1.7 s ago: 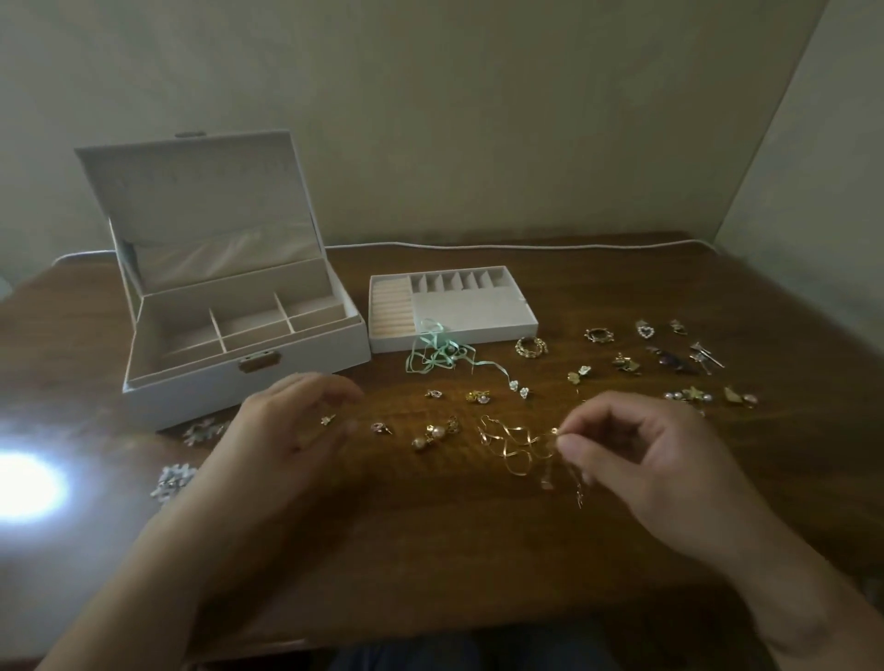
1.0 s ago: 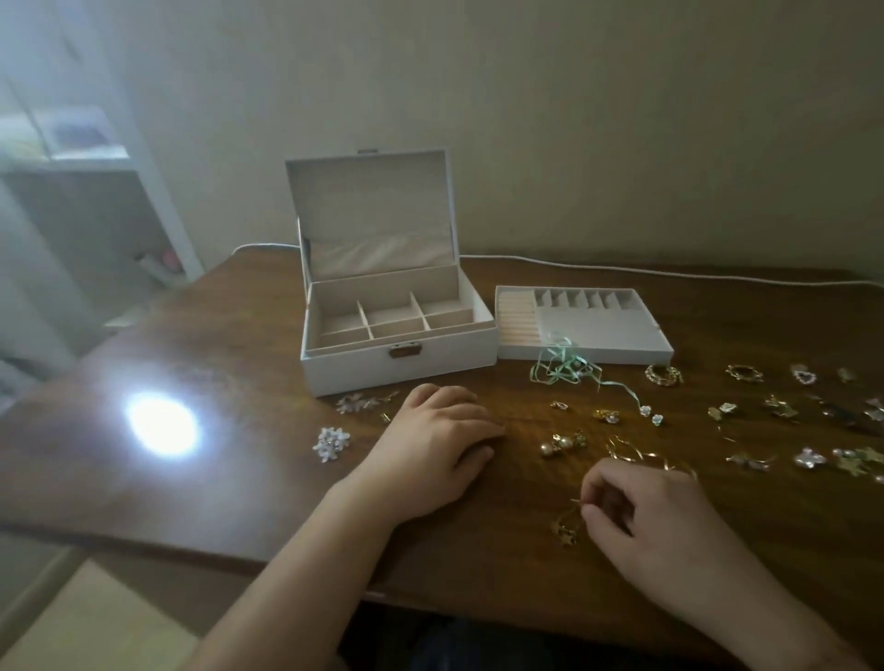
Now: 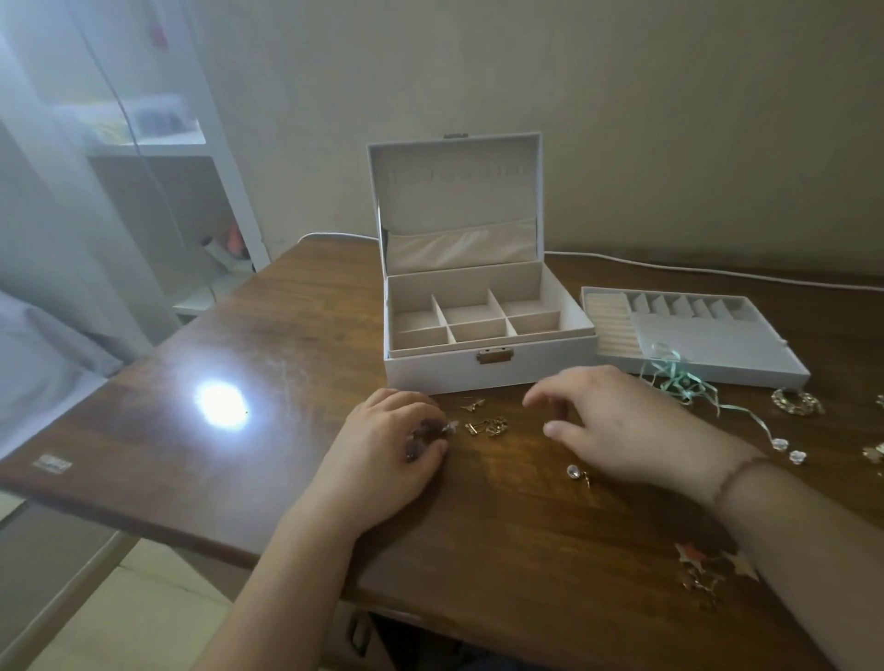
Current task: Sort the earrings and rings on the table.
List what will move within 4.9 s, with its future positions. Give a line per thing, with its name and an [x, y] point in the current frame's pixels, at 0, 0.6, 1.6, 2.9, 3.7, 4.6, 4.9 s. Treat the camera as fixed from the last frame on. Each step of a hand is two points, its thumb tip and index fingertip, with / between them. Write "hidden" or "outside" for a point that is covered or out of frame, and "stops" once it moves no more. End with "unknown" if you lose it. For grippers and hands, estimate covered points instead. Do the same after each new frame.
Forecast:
gold geometric drop earring: [483, 427] [491, 439] [509, 423] [480, 418] [479, 428] [471, 448] [487, 436]
dark gold chain earring: hidden hidden [532, 462] [526, 421] [524, 410] [545, 429] [552, 435]
left hand: [443, 441]/[449, 421] [417, 450]/[442, 403] [496, 426]/[504, 417] [475, 425]/[483, 392] [485, 441]/[488, 397] [491, 453]/[506, 433] [475, 423]/[482, 411]
right hand: [535, 422]/[510, 393] [493, 435]/[495, 433] [498, 394]/[504, 432] [525, 416]/[518, 409] [530, 393]/[505, 385] [569, 357]/[526, 391] [555, 417]/[531, 402]

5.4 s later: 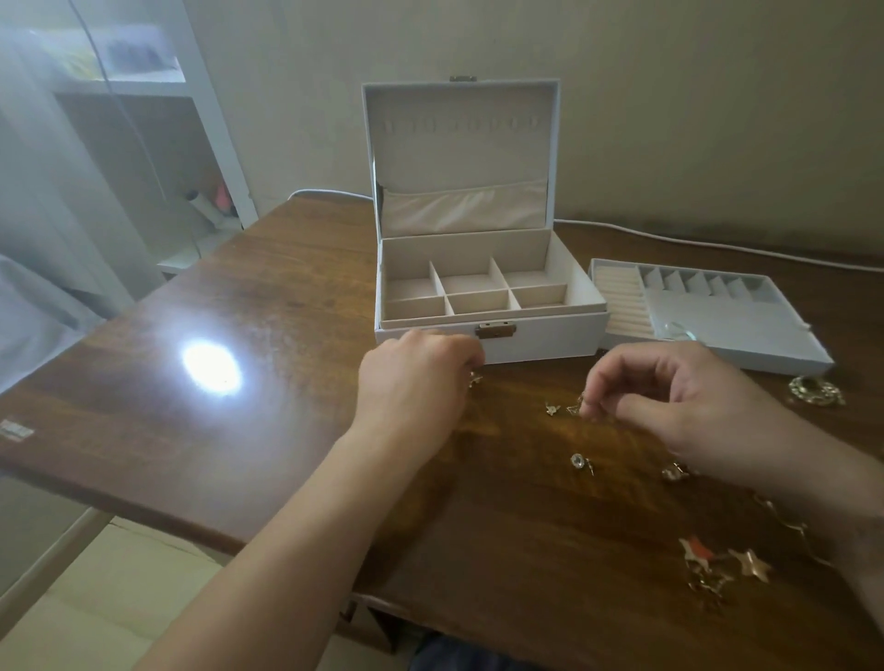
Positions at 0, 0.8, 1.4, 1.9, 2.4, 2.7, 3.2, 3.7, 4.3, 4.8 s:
gold geometric drop earring: [474, 379] [485, 364] [497, 350] hidden hidden hidden outside stops
dark gold chain earring: [576, 408] [541, 461] stops
left hand: [465, 348]/[485, 347] [493, 362]/[503, 357] [507, 337]/[502, 312] [647, 361]/[668, 346] [687, 447]/[695, 433] [681, 451]/[674, 444] [726, 547]/[722, 520] [716, 609]/[722, 558] [640, 447]/[641, 448] [543, 392]/[563, 378]
right hand: [596, 401]/[581, 409] [670, 358]/[639, 346] [570, 333]/[540, 336] [825, 388]/[774, 385] outside outside outside outside/[844, 608] [793, 522]/[791, 452] [767, 445]/[756, 419]

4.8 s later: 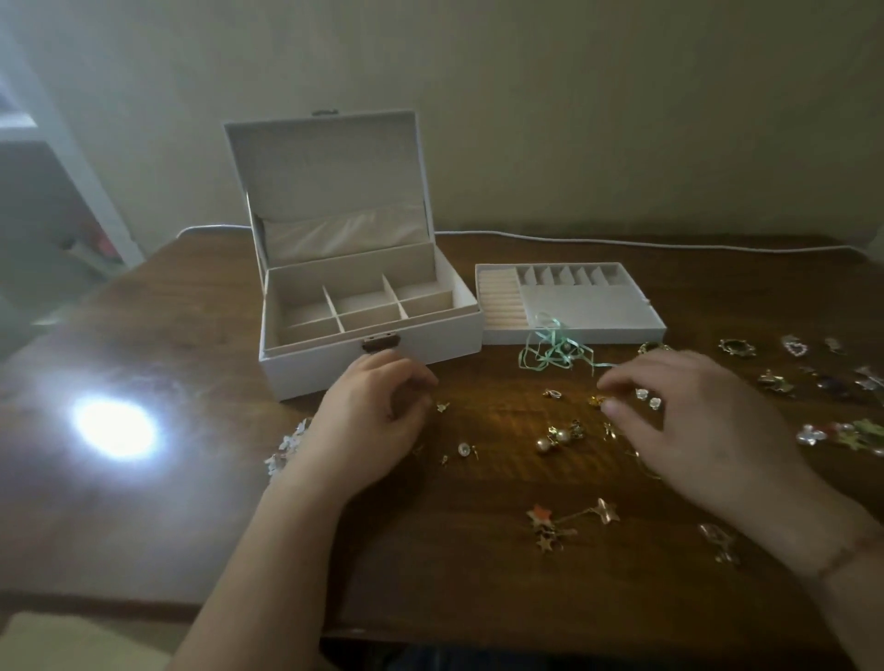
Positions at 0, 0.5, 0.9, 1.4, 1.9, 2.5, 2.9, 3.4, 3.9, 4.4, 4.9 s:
gold pearl earring: [562, 436] [562, 436] [575, 439] [579, 438] [567, 433] [554, 427] [545, 423] stops
left hand: [425, 392]/[441, 376] [447, 402]/[458, 386] [462, 415]/[471, 396] [600, 443]/[578, 403] [559, 410]/[564, 402] [379, 340]/[392, 321] [297, 357]/[311, 351] [358, 369]/[370, 367] [545, 470]/[553, 415] [572, 461]/[587, 426] [537, 419]/[546, 388]
right hand: [603, 404]/[594, 384] [569, 435]/[578, 424] [575, 435]/[565, 419] [577, 441]/[564, 413] [571, 405]/[573, 403] [528, 318]/[524, 337] [394, 442]/[393, 423] [592, 362]/[595, 381] [787, 482]/[812, 503] [808, 551]/[784, 532] [808, 527]/[757, 496]

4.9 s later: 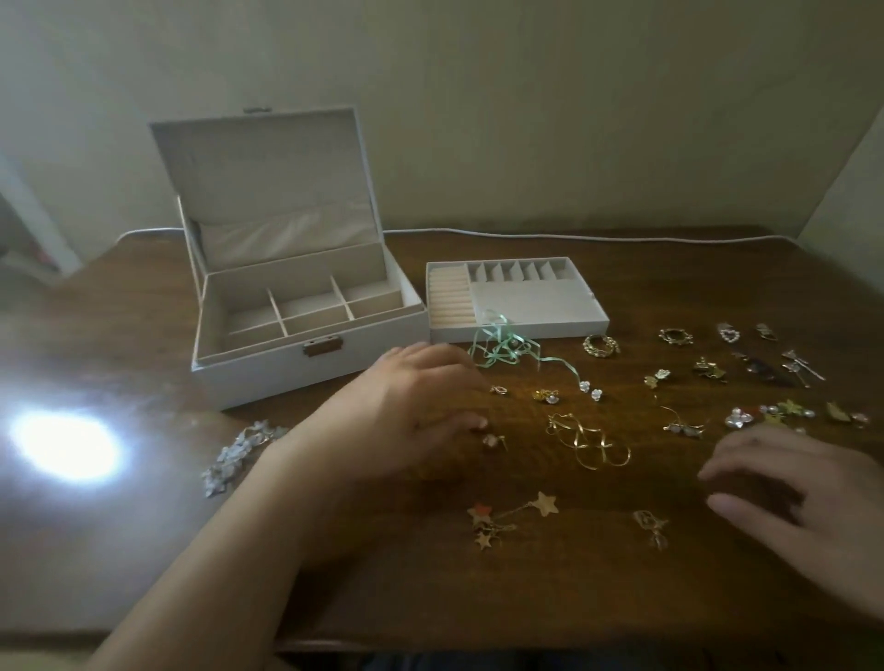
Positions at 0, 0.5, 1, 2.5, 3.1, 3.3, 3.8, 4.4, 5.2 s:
white flower cluster earring: [225, 466] [225, 466] [220, 462] [173, 432] [199, 412] [229, 383] [353, 366] [741, 382] [784, 492]
white flower cluster earring: [264, 434] [264, 434] [264, 434] [264, 434] [238, 436] [279, 387] [372, 368] [764, 383] [815, 506]
left hand: [477, 417]/[488, 386] [223, 399]/[245, 387] [238, 474]/[259, 421] [164, 401]/[176, 380] [207, 416]/[209, 391] [230, 386]/[228, 364] [350, 356]/[353, 339] [332, 375]/[352, 361] [388, 449]/[410, 421]
right hand: [726, 509]/[687, 481] [369, 449]/[355, 418] [390, 380]/[366, 373] [342, 431]/[327, 435] [254, 433]/[249, 419] [277, 373]/[255, 392] [361, 356]/[307, 352] [740, 323]/[732, 358] [786, 455]/[792, 471]

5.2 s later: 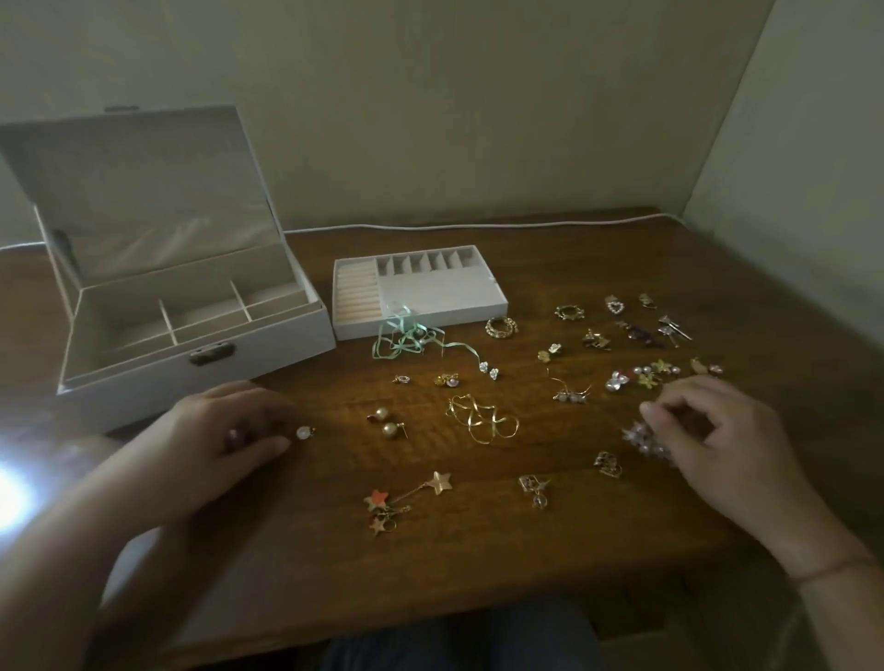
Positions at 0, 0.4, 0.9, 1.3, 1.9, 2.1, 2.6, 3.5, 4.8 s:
white flower cluster earring: [645, 440] [673, 450] [657, 445] stops
white flower cluster earring: [668, 448] [697, 459] [693, 457] stops
round crystal earring: [304, 433] [311, 429] [335, 412] [352, 399] [376, 381] stops
small gold star stud: [208, 458] [208, 458] [208, 458] [208, 458] [208, 458] [208, 458] [234, 454] hidden [724, 411]
left hand: [282, 450]/[301, 418] [306, 439]/[320, 427] [292, 433]/[302, 412] [290, 408]/[302, 399] [348, 366]/[367, 346] [238, 394]/[266, 379] [227, 473]/[241, 464] [403, 397]/[420, 383] [343, 382]/[353, 364]
right hand: [642, 407]/[649, 420] [641, 452]/[628, 440] [596, 414]/[584, 408] [439, 382]/[423, 366] [392, 370]/[386, 360] [471, 321]/[459, 317] [600, 333]/[588, 326] [743, 353]/[727, 330] [726, 426]/[722, 412]

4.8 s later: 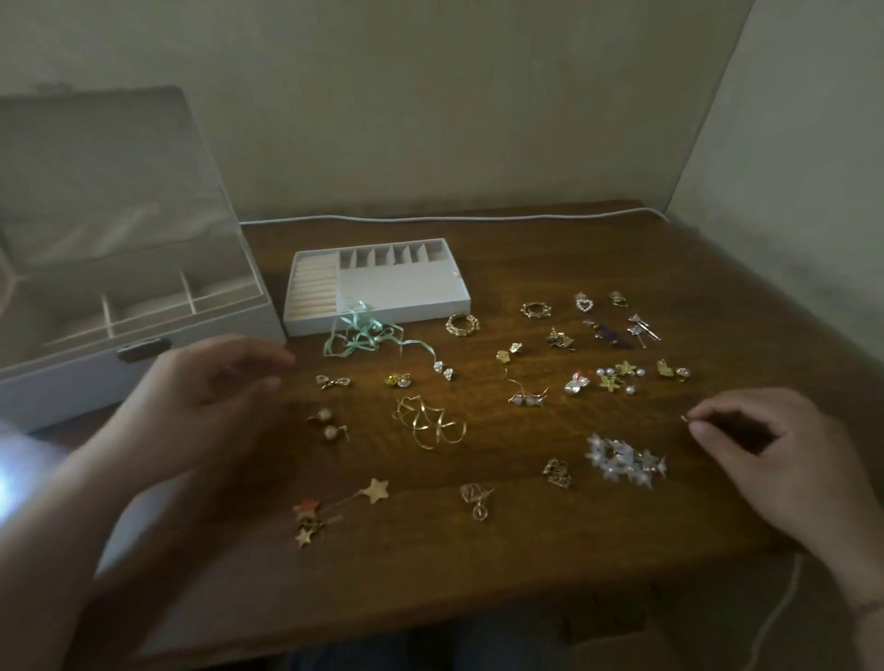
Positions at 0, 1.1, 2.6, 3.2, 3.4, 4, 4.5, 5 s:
gold and red star dangle earrings: [325, 515] [325, 515] [330, 516] [330, 499] [330, 499] [329, 498] [319, 495] [320, 491]
small gold star stud: [685, 418] [685, 436] [685, 436] [685, 436] [685, 436] [685, 436] hidden hidden
left hand: [280, 381]/[291, 363] [279, 390]/[293, 377] [318, 511]/[325, 490] [301, 488]/[321, 480] [301, 484]/[323, 470] [295, 508]/[316, 485] [285, 505]/[295, 494] [285, 505]/[292, 494]
right hand: [689, 434]/[684, 420] [684, 377]/[682, 372] [625, 386]/[618, 378] [456, 509]/[461, 486] [450, 509]/[454, 501] [477, 481]/[453, 463] [568, 494]/[562, 467] [590, 470]/[581, 454]

